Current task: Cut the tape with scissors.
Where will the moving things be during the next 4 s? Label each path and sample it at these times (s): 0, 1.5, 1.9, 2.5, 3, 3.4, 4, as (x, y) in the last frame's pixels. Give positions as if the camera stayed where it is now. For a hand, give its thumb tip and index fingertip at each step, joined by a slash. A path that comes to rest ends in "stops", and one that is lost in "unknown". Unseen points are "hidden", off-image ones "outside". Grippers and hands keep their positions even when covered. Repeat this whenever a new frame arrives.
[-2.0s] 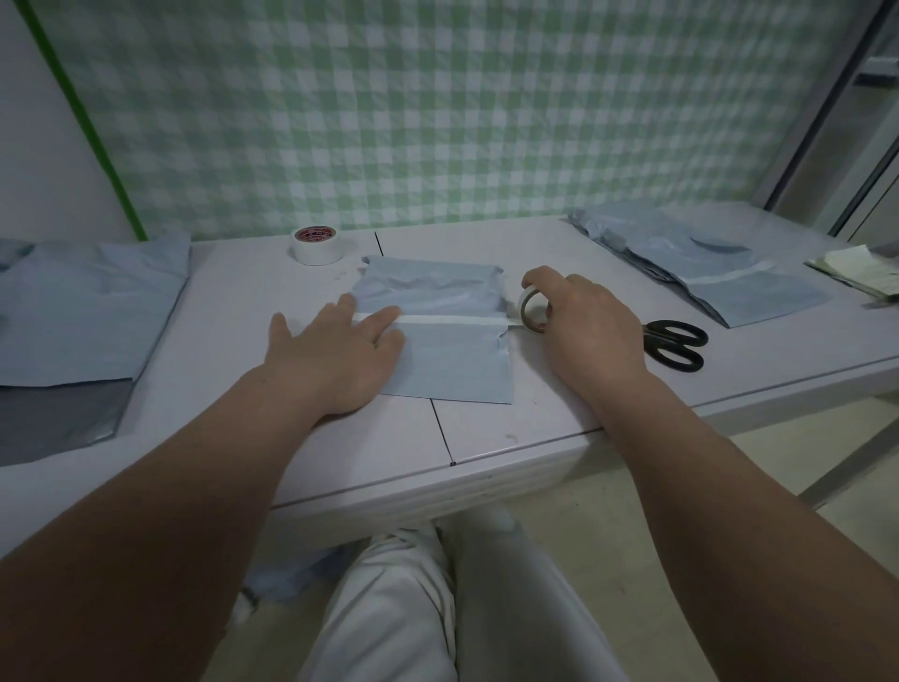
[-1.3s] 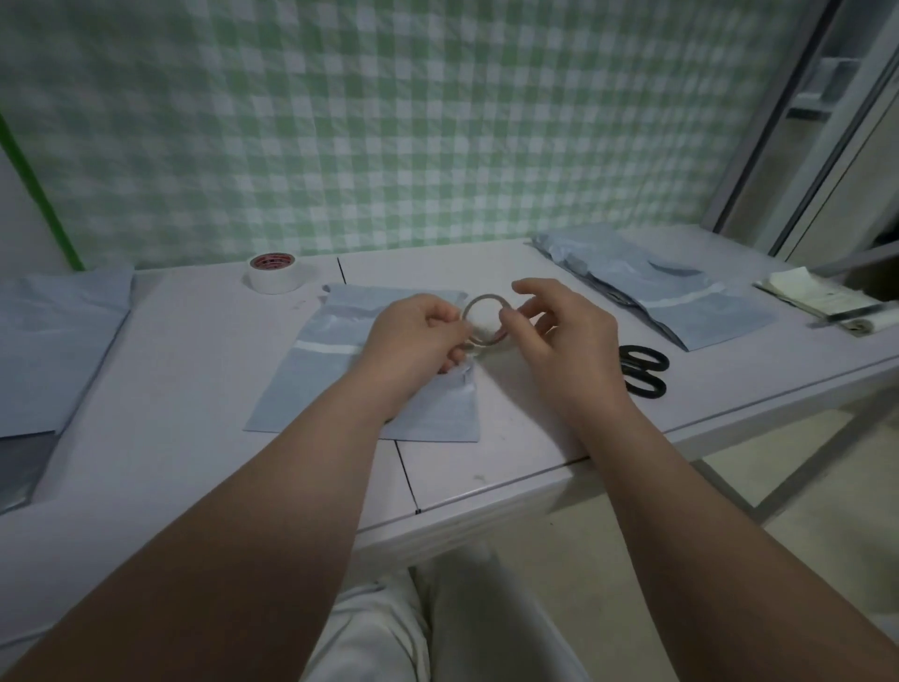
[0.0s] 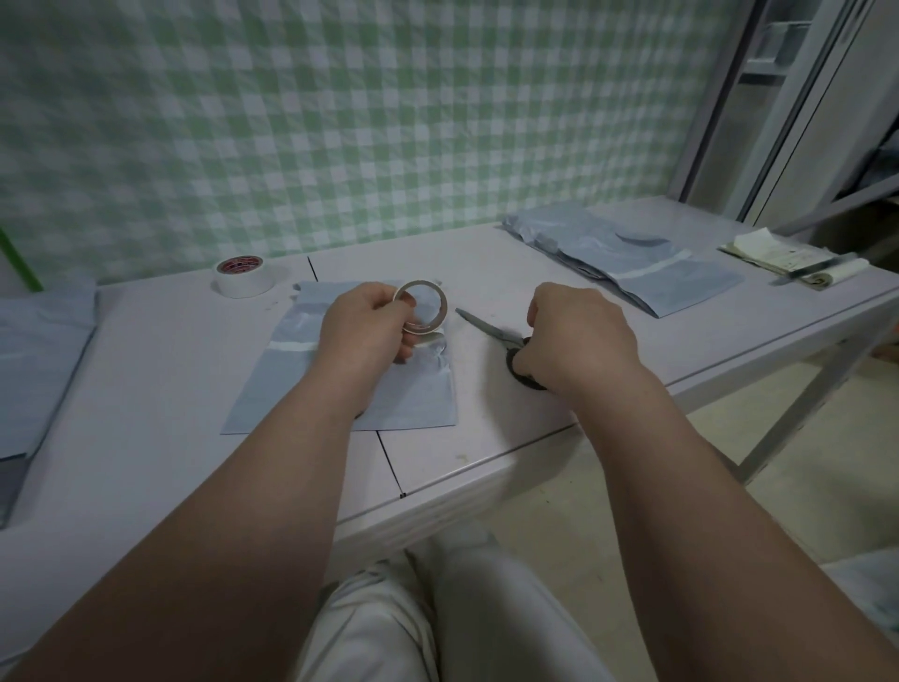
thin white tape roll: (420, 307) (408, 313) (406, 313) (406, 313) (380, 288) (286, 311) (198, 337)
black-handled scissors: (508, 342) (461, 352) (459, 354) (458, 357) (502, 330) (506, 331) (540, 357)
left hand: (403, 308)/(412, 310) (389, 320)/(404, 316) (388, 323)/(401, 318) (389, 319)/(402, 317) (373, 304)/(376, 300) (272, 296)/(278, 302) (192, 346)/(166, 317)
right hand: (534, 346)/(533, 317) (457, 318)/(442, 352) (454, 320)/(448, 352) (449, 327)/(448, 351) (486, 325)/(495, 342) (530, 313)/(524, 326) (430, 312)/(447, 327)

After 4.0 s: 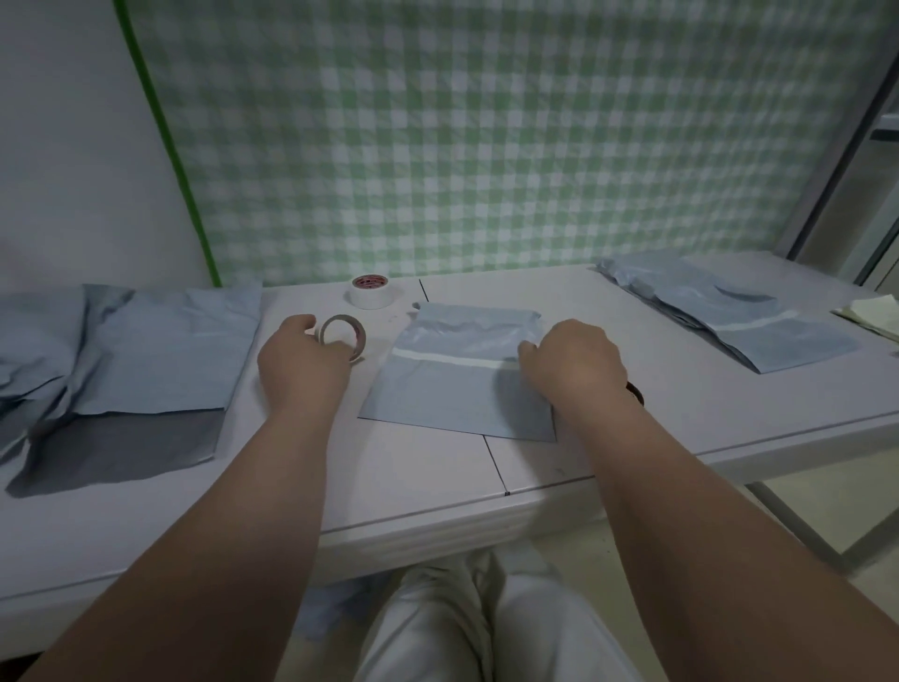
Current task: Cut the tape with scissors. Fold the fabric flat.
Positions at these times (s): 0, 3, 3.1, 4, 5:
light blue fabric piece: (464, 370) hidden (769, 322) stops
light blue fabric piece: (155, 373) (155, 373) (155, 373) (188, 364) (318, 239)
left hand: (336, 344)/(317, 318) (706, 352)/(733, 348) (687, 343)/(706, 347) (150, 408)/(149, 391) (238, 113)/(237, 132)

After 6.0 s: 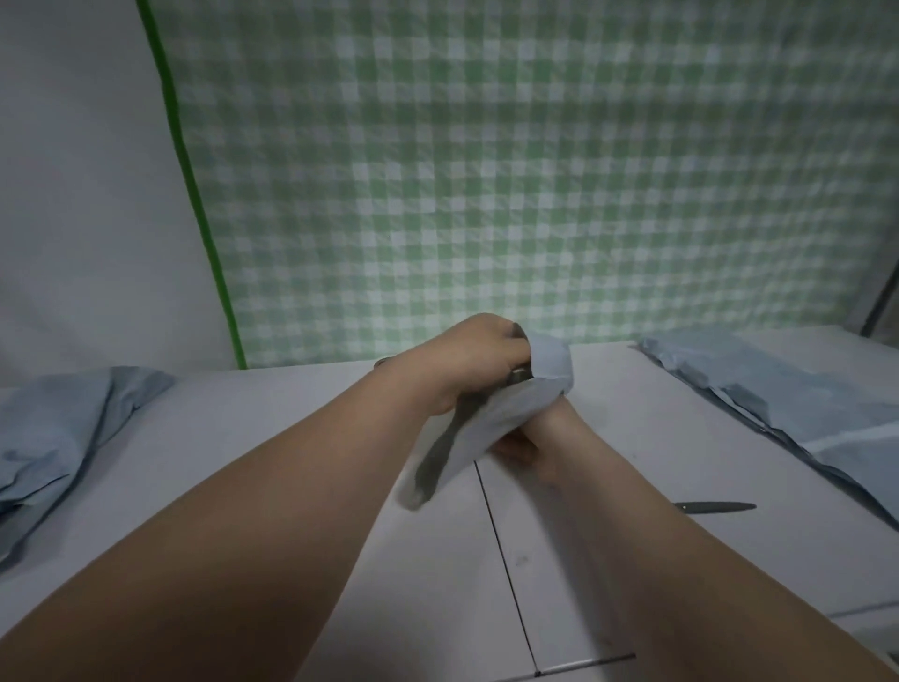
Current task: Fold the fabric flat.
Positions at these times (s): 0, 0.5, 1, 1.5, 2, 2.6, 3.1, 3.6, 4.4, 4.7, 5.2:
light blue fabric piece: (506, 404) (499, 450) (499, 466) (520, 524) (531, 561) (526, 556) (532, 585) (550, 542) (561, 569) (537, 559) (518, 506)
left hand: (546, 351)/(541, 370) (527, 433)/(517, 406) (430, 402)/(449, 405) (408, 529)/(426, 521) (433, 502)/(440, 508) (450, 524)/(466, 459) (428, 475)/(426, 433) (442, 432)/(443, 418) (435, 423)/(451, 410) (442, 433)/(448, 409) (441, 402)/(454, 389)
right hand: (500, 397)/(489, 387) (597, 406)/(573, 413) (555, 424)/(540, 347) (614, 516)/(563, 519) (510, 462)/(553, 504) (433, 558)/(473, 438) (396, 572)/(463, 568) (531, 608)/(552, 605) (461, 581)/(495, 593) (496, 480)/(507, 439) (495, 441)/(514, 396)

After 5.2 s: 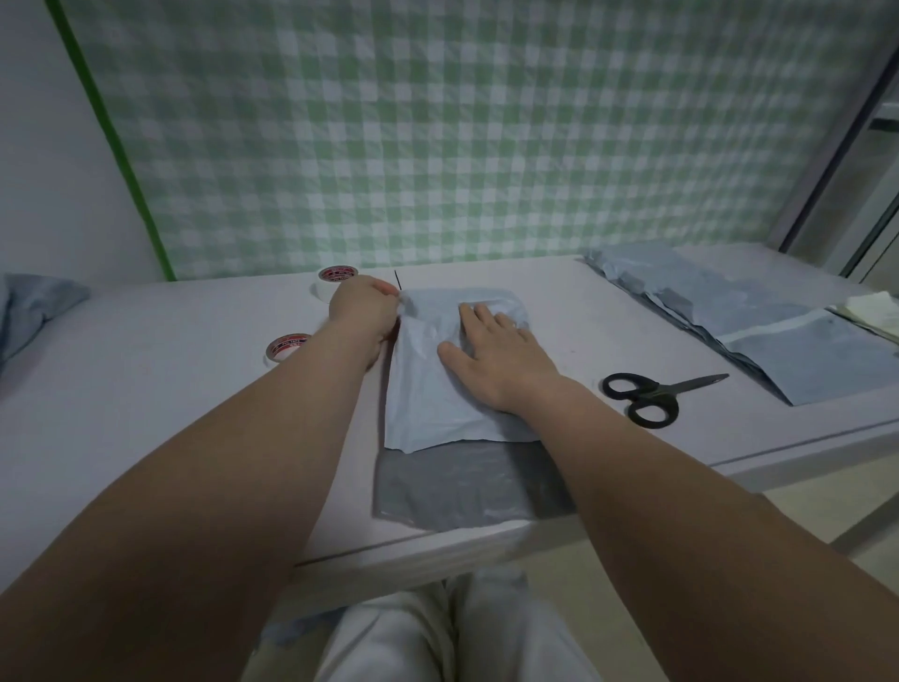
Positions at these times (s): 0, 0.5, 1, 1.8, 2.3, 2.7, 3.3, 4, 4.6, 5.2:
light blue fabric piece: (464, 398) (471, 402) (470, 404) (457, 395) (460, 403) (459, 404) (467, 405) (473, 432) (483, 385) (465, 369)
left hand: (389, 309)/(402, 295) (373, 308)/(386, 300) (381, 321)/(388, 311) (440, 386)/(394, 348) (451, 371)/(458, 332) (457, 374)/(458, 334) (450, 439)/(475, 398) (445, 581)/(469, 465) (412, 361)/(393, 410) (384, 373)/(384, 374)
right hand: (442, 341)/(462, 301) (456, 366)/(479, 321) (466, 359)/(495, 360) (464, 381)/(504, 347) (466, 369)/(462, 335) (467, 368)/(465, 330) (487, 405)/(471, 385) (489, 591)/(481, 439) (563, 391)/(569, 419) (556, 359)/(563, 388)

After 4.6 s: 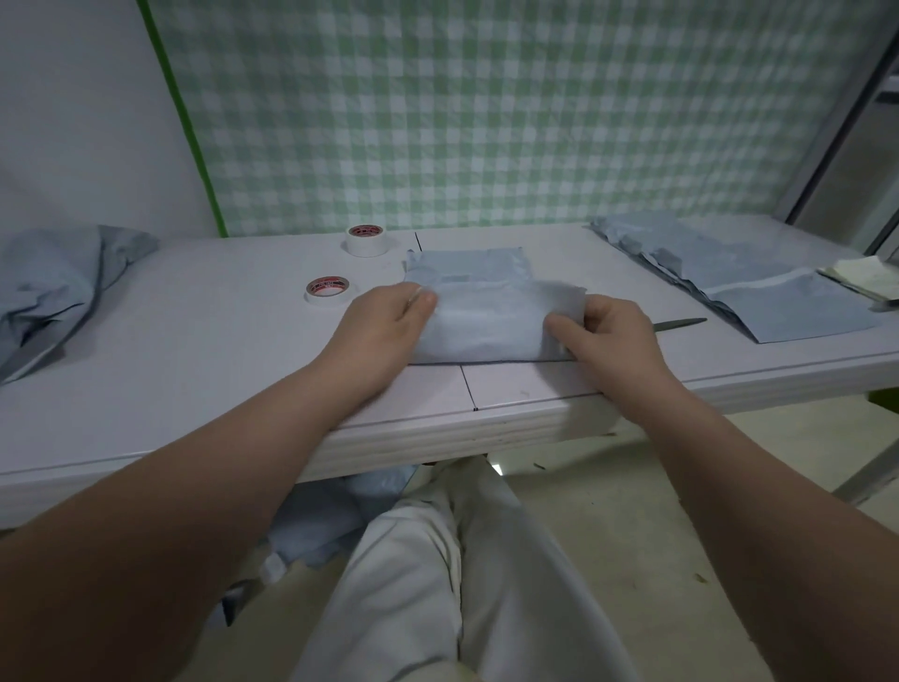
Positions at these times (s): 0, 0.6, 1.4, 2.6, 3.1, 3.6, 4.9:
light blue fabric piece: (485, 309) (472, 304) (473, 299) (468, 301) (475, 294) stops
left hand: (427, 285)/(411, 328) (404, 305)/(404, 307) (501, 356)/(495, 315) (472, 341)/(471, 305) (466, 340)/(478, 308) (462, 342)/(476, 308) (450, 341)/(492, 342)
right hand: (552, 318)/(556, 340) (550, 297)/(555, 321) (554, 305)/(551, 273) (551, 310)/(535, 311) (482, 358)/(464, 351) (512, 368)/(510, 348) (517, 370)/(511, 371)

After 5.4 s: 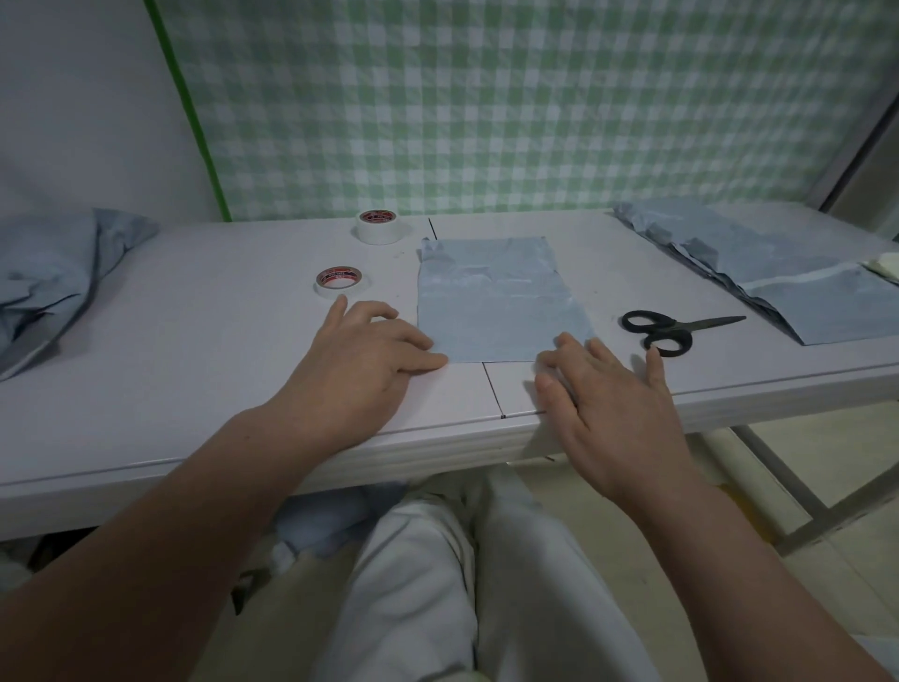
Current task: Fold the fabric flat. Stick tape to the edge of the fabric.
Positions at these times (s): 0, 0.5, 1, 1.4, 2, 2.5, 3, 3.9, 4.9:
thin white tape roll: (339, 281) (339, 281) (339, 281) (339, 281) (339, 281) (339, 281) (339, 281) (360, 282) (473, 228)
left hand: (398, 353)/(445, 355) (402, 357)/(445, 357) (401, 355)/(441, 357) (390, 355)/(426, 351) (506, 342)/(484, 344) (480, 344)/(471, 343) (421, 349)/(405, 349) (341, 278)/(352, 246) (447, 227)/(446, 229)
right hand: (547, 372)/(539, 376) (445, 382)/(443, 351) (548, 366)/(541, 376) (598, 363)/(588, 376) (517, 334)/(518, 322) (550, 342)/(534, 333) (599, 344)/(570, 333) (547, 276)/(524, 269) (454, 232)/(448, 219)

